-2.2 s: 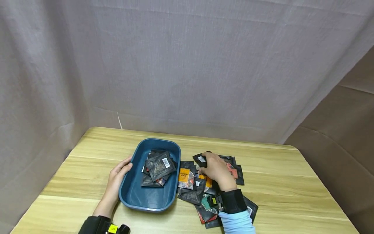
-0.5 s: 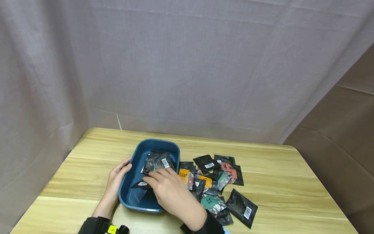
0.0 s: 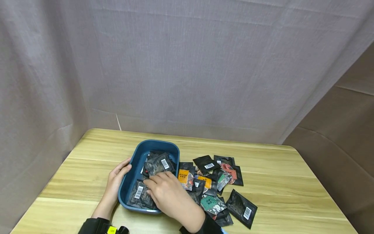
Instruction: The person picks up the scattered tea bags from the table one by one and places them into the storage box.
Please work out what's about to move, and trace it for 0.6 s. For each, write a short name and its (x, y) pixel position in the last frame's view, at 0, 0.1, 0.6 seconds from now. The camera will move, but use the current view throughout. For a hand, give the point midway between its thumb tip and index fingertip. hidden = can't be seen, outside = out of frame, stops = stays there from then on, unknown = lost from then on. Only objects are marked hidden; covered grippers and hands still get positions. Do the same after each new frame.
right hand: (152, 185) (154, 184) (172, 169)

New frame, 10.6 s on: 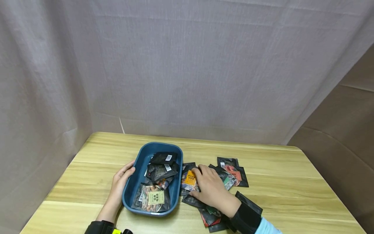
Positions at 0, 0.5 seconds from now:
tea bag with orange label: (191, 178) (203, 169)
right hand: (197, 180) (209, 170)

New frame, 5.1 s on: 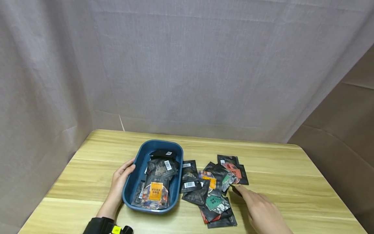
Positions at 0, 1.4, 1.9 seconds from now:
black tea bag with barcode: (237, 189) (162, 153) (160, 157)
right hand: (248, 193) (173, 155) (172, 155)

